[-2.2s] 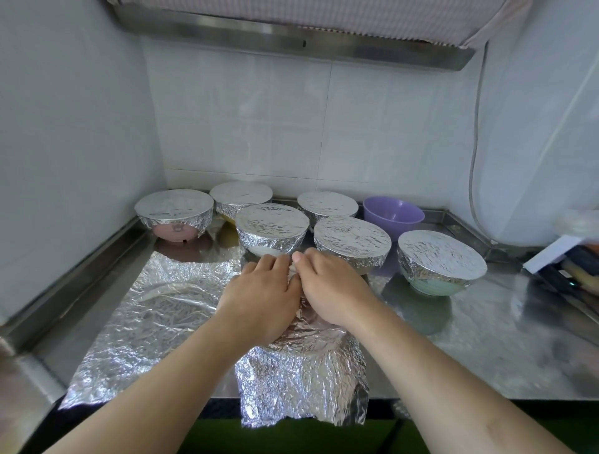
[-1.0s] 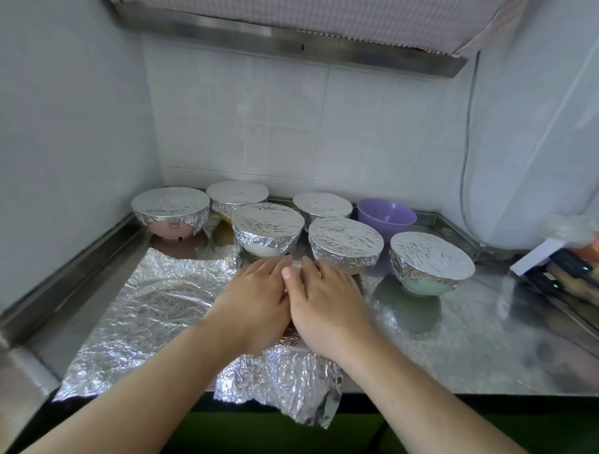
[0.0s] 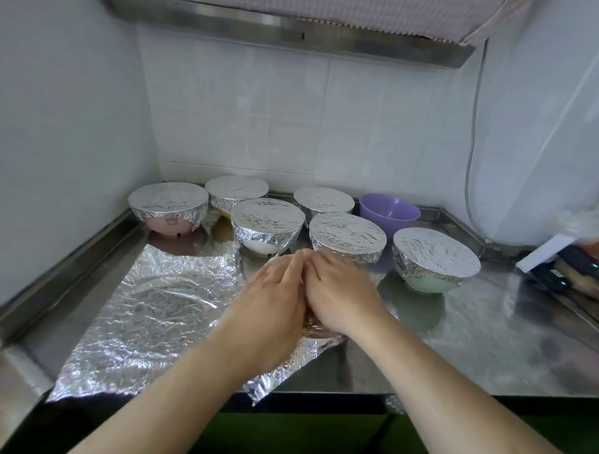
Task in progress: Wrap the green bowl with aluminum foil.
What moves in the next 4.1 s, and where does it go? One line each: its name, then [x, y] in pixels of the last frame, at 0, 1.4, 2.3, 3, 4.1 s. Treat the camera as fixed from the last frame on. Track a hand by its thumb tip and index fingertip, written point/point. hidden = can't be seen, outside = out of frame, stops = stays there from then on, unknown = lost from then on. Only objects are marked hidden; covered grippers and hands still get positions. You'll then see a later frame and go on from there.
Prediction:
green bowl: [295, 309] [309, 328] [308, 323] [314, 327] [312, 327]
aluminum foil sheet: [309, 333] [326, 337] [311, 304] [326, 316] [324, 315]
left hand: [300, 284]/[303, 246] [314, 273]/[301, 263] [319, 303]/[293, 274] [321, 273]/[299, 251] [315, 287]/[288, 254]
right hand: [314, 269]/[308, 259] [303, 282]/[295, 267] [319, 263]/[314, 256] [324, 261]/[315, 257] [324, 259]/[315, 262]

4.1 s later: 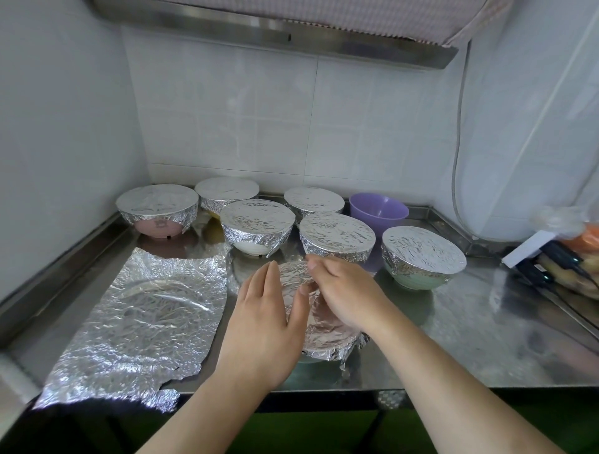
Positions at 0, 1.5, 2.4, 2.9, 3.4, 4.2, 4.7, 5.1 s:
green bowl: [301, 326] [300, 309] [297, 315] [298, 325] [298, 325] [297, 315] [296, 314] [301, 310]
aluminum foil sheet: [314, 314] [300, 296] [297, 297] [303, 306] [300, 306] [291, 297] [290, 297] [301, 296]
left hand: [304, 287]/[277, 254] [315, 347]/[249, 257] [297, 352]/[256, 258] [298, 263]/[293, 249] [276, 282]/[270, 286] [318, 342]/[265, 255] [316, 351]/[264, 253] [317, 347]/[267, 253]
right hand: [313, 258]/[305, 262] [305, 341]/[342, 259] [301, 343]/[346, 257] [305, 263]/[300, 251] [321, 273]/[319, 271] [311, 258]/[315, 280] [306, 260]/[311, 277] [316, 356]/[332, 261]

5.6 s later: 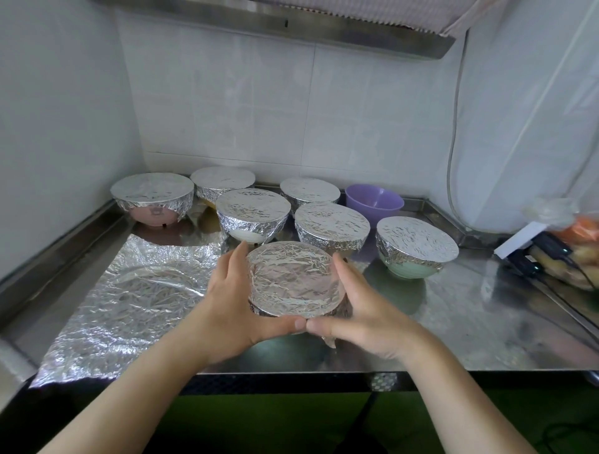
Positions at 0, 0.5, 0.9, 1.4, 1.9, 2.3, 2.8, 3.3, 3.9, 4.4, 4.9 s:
left hand: [308, 330]/[256, 238] [312, 324]/[250, 236] [312, 335]/[241, 225] [328, 319]/[248, 225] [313, 328]/[252, 226] [302, 333]/[260, 233] [316, 329]/[268, 240] [328, 326]/[258, 241] [320, 330]/[265, 246] [312, 333]/[256, 237] [306, 339]/[259, 236]
right hand: [303, 324]/[331, 250] [300, 296]/[320, 243] [290, 337]/[329, 245] [299, 265]/[316, 231] [322, 255]/[324, 235] [344, 262]/[335, 271] [340, 260]/[330, 253] [340, 267]/[354, 298] [338, 257]/[336, 256] [306, 310]/[329, 246] [297, 324]/[337, 247]

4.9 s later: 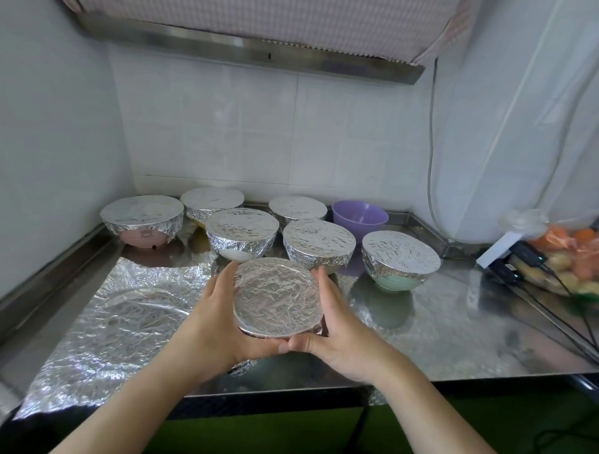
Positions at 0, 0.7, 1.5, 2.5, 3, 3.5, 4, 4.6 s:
aluminum foil sheet: [277, 297] [274, 294] [272, 295] [271, 294] [262, 299] [275, 292] stops
left hand: [293, 355]/[247, 255] [295, 344]/[244, 249] [291, 352]/[240, 245] [280, 351]/[232, 253] [294, 332]/[240, 249] [289, 339]/[246, 259] [287, 344]/[243, 254] [288, 347]/[238, 249]
right hand: [285, 340]/[323, 263] [279, 316]/[307, 259] [291, 300]/[309, 251] [284, 344]/[308, 263] [260, 266]/[265, 243] [283, 336]/[295, 258] [282, 349]/[299, 253] [279, 352]/[306, 250]

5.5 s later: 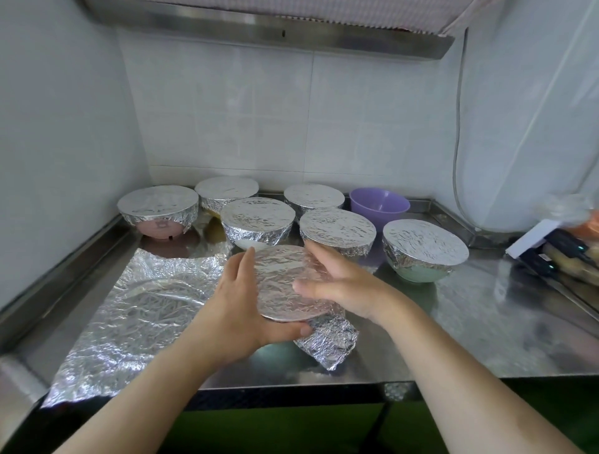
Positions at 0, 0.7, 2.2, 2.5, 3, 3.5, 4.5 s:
left hand: [314, 333]/[255, 241] [306, 343]/[255, 238] [301, 344]/[263, 237] [295, 349]/[264, 239] [300, 337]/[256, 238] [303, 340]/[259, 232] [299, 342]/[259, 238]
right hand: [288, 288]/[305, 239] [311, 335]/[322, 245] [293, 348]/[340, 250] [296, 339]/[336, 250] [311, 289]/[330, 237] [303, 250]/[308, 223] [310, 330]/[323, 244]

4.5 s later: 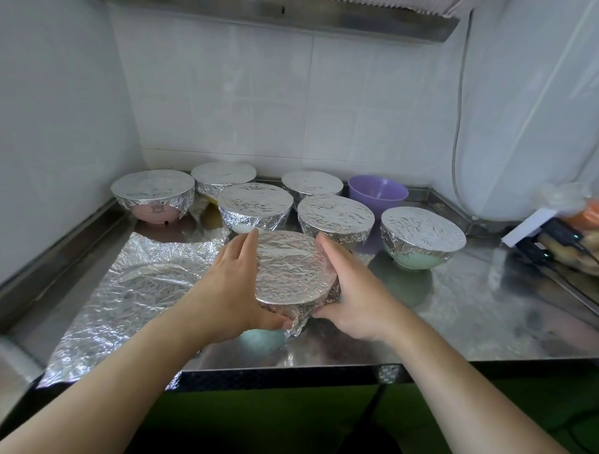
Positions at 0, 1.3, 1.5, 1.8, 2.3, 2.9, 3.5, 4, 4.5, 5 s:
aluminum foil sheet: [291, 270] [291, 269] [290, 269] [286, 267] [290, 268] [290, 268] [286, 268] [282, 266] [279, 269] [285, 267]
left hand: [297, 324]/[257, 221] [302, 332]/[262, 225] [297, 338]/[262, 225] [320, 313]/[247, 222] [303, 322]/[251, 225] [292, 326]/[254, 223] [284, 333]/[256, 223] [283, 336]/[238, 223] [307, 318]/[240, 222] [292, 320]/[238, 223]
right hand: [308, 314]/[321, 229] [285, 325]/[325, 227] [287, 323]/[326, 229] [285, 330]/[326, 229] [304, 312]/[322, 232] [293, 322]/[321, 229] [280, 322]/[324, 226] [283, 317]/[325, 225] [287, 236]/[299, 213] [301, 310]/[317, 225]

